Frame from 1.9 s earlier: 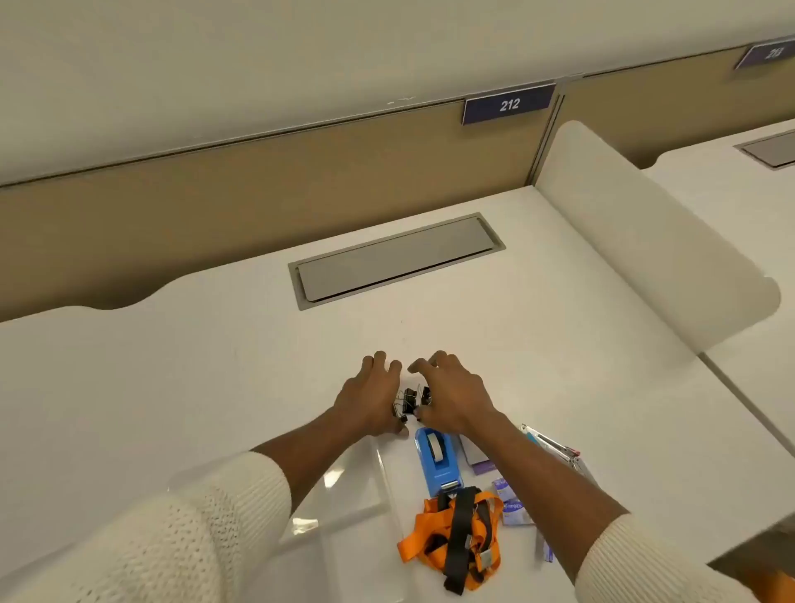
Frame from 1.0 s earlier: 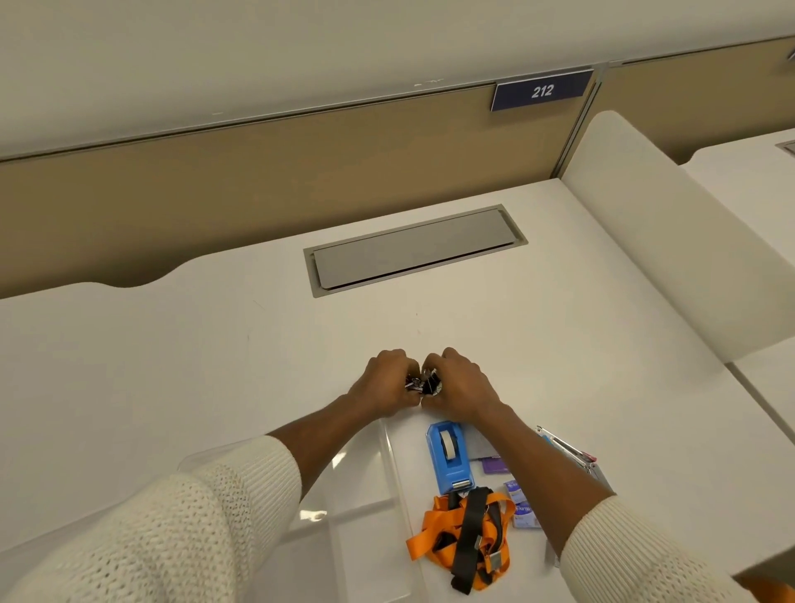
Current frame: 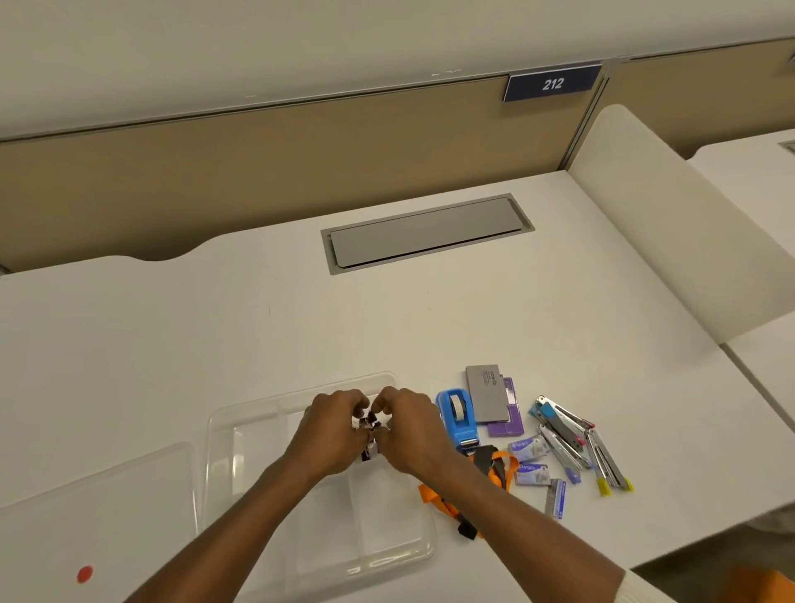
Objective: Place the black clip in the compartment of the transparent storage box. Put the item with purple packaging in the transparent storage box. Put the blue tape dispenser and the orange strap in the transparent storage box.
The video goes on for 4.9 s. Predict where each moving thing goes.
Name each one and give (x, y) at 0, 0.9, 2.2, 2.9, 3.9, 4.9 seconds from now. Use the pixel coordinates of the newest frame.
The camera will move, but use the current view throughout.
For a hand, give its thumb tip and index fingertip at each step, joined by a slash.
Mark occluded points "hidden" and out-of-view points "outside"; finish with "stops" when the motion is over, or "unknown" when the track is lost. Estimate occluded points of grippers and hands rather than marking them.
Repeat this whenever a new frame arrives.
grey and purple flat packs: (493, 399) (500, 391) (403, 478) (366, 517) (381, 505) (381, 505)
blue tape dispenser: (457, 418) (457, 418) (457, 418) (457, 418) (464, 440) (315, 413)
orange and black strap: (478, 485) (478, 485) (478, 485) (478, 485) (450, 481) (417, 502)
left hand: (369, 428)/(371, 406) (492, 376)/(473, 367) (357, 462)/(348, 451) (339, 518)/(332, 461) (445, 439)/(478, 414) (296, 435)/(324, 397)
right hand: (375, 426)/(374, 401) (486, 395)/(513, 395) (397, 489)/(421, 416) (376, 504)/(382, 468) (448, 502)/(465, 460) (413, 506)/(425, 480)

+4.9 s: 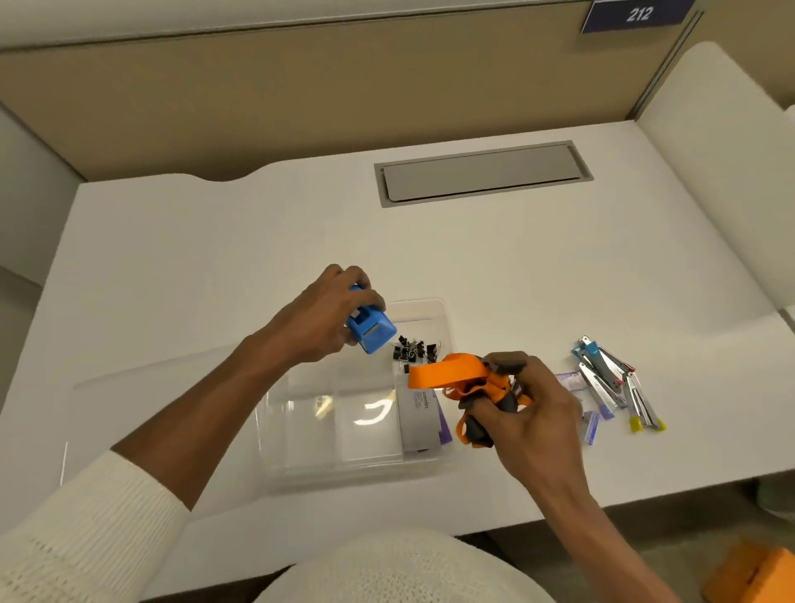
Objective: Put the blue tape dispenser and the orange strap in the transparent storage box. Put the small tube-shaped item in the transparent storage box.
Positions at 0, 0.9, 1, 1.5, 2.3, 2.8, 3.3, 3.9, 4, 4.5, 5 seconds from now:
blue tape dispenser: (369, 323) (362, 364) (360, 365) (358, 353) stops
orange and black strap: (472, 389) (343, 408) (342, 408) (351, 417) (355, 421) (364, 418) (375, 413) (374, 415) (376, 415) (364, 404) (364, 404)
pair of small purple and white boxes: (570, 384) (570, 384) (570, 384) (570, 384) (570, 384) (570, 384) (570, 384) (570, 384) (570, 384) (570, 384) (581, 404)
left hand: (352, 339)/(380, 307) (351, 344)/(376, 346) (350, 346)/(372, 348) (332, 360)/(328, 350) (328, 403)/(320, 391) (345, 402)/(328, 395) (363, 399)/(354, 386) (365, 420)/(360, 402) (364, 454)/(359, 426) (469, 397)/(448, 383) (568, 426)/(573, 378)
right hand: (465, 397)/(483, 369) (353, 426)/(366, 400) (355, 424)/(368, 397) (373, 451)/(353, 404) (386, 456)/(361, 412) (371, 453)/(359, 430) (391, 460)/(379, 445) (383, 465)/(387, 459) (378, 474)/(386, 460) (515, 416)/(518, 409) (578, 430)/(606, 412)

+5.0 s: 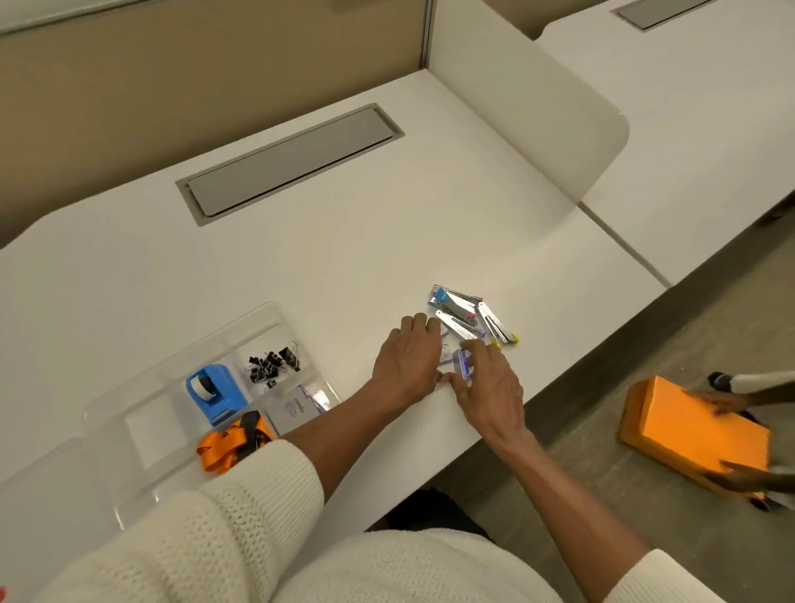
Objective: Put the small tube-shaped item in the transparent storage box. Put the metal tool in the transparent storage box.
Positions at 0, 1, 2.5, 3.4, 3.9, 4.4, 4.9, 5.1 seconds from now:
pair of small purple and white boxes: (446, 349) (429, 353) (146, 506) (169, 503) stops
small purple and white box: (463, 364) (451, 367) (190, 478) hidden hidden hidden hidden hidden
metal staplers with purple and yellow ends: (483, 326) (483, 326) (483, 326) (483, 326) (478, 330) (471, 343) stops
left hand: (441, 373)/(432, 329) (441, 367)/(419, 341) (155, 510)/(135, 515) (302, 375)/(284, 375) (435, 316)/(441, 282) (442, 308)/(455, 293) (439, 304)/(439, 300) (426, 312)/(425, 305)
right hand: (447, 374)/(465, 348) (433, 369)/(448, 351) (165, 491)/(169, 467) (359, 376)/(356, 369) (454, 344)/(497, 313) (468, 354)/(489, 341) (472, 362)/(485, 342) (467, 359)/(481, 340)

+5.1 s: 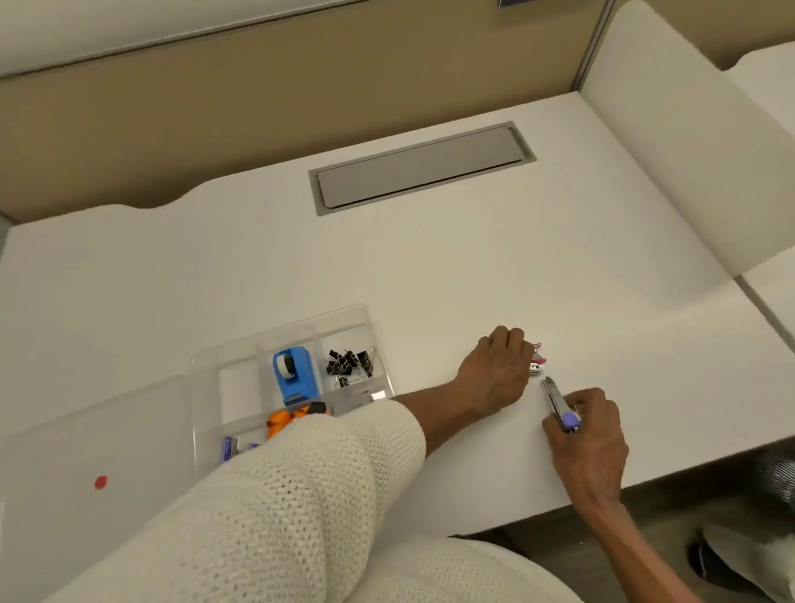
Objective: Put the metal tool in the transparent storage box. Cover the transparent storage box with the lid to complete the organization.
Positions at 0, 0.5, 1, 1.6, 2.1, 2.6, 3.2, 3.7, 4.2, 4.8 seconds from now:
metal staplers with blue and pink ends: (534, 358) (480, 345) (241, 346) (247, 368) (251, 384) stops
metal staplers with purple and yellow ends: (560, 405) (518, 380) (383, 357) (324, 401) (273, 376) (240, 383) (255, 380) (246, 383) (250, 378) (250, 378)
clear plastic lid with red dot: (101, 482) (101, 482) (101, 482) (101, 482) (101, 482) (101, 482) (101, 482) (101, 482) (101, 482) (70, 492)
left hand: (514, 358)/(514, 349) (469, 375)/(455, 357) (257, 367)/(228, 357) (245, 398)/(222, 380) (194, 409)/(175, 414) (199, 429)/(186, 433) (200, 428)/(186, 435) (147, 435)/(139, 453) (32, 509)/outside outside
right hand: (545, 420)/(569, 406) (499, 387)/(520, 382) (355, 370)/(370, 360) (288, 413)/(300, 404) (244, 380)/(246, 372) (194, 396)/(208, 381) (244, 404)/(239, 396) (221, 410)/(218, 407) (132, 506)/(134, 445) (78, 501)/(127, 436)

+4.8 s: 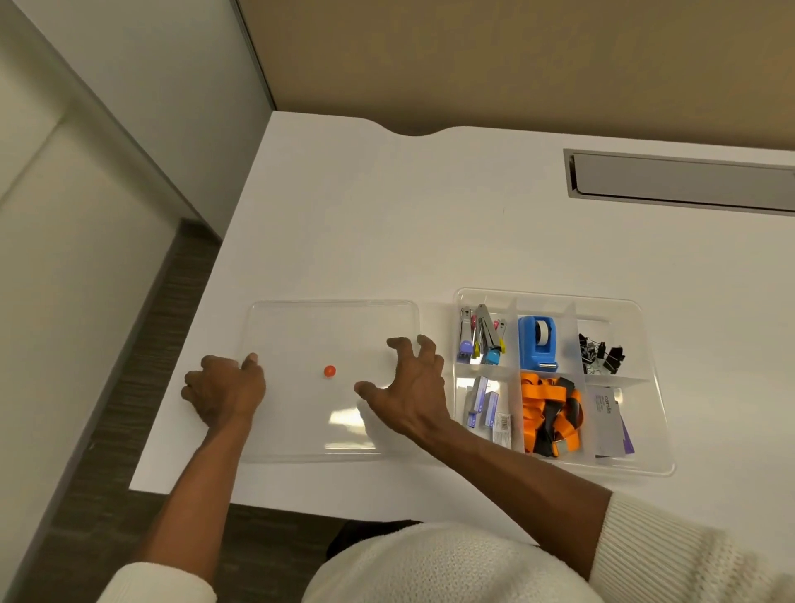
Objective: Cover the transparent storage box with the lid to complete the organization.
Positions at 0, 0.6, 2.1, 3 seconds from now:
clear plastic lid with red dot: (329, 370) (433, 344) (552, 374) (550, 375)
left hand: (255, 359)/(229, 376) (344, 350)/(336, 350) (513, 385)/(450, 341) (521, 340)/(480, 283)
right hand: (357, 383)/(390, 341) (485, 344)/(513, 305) (596, 391)/(638, 347) (590, 354)/(626, 302)

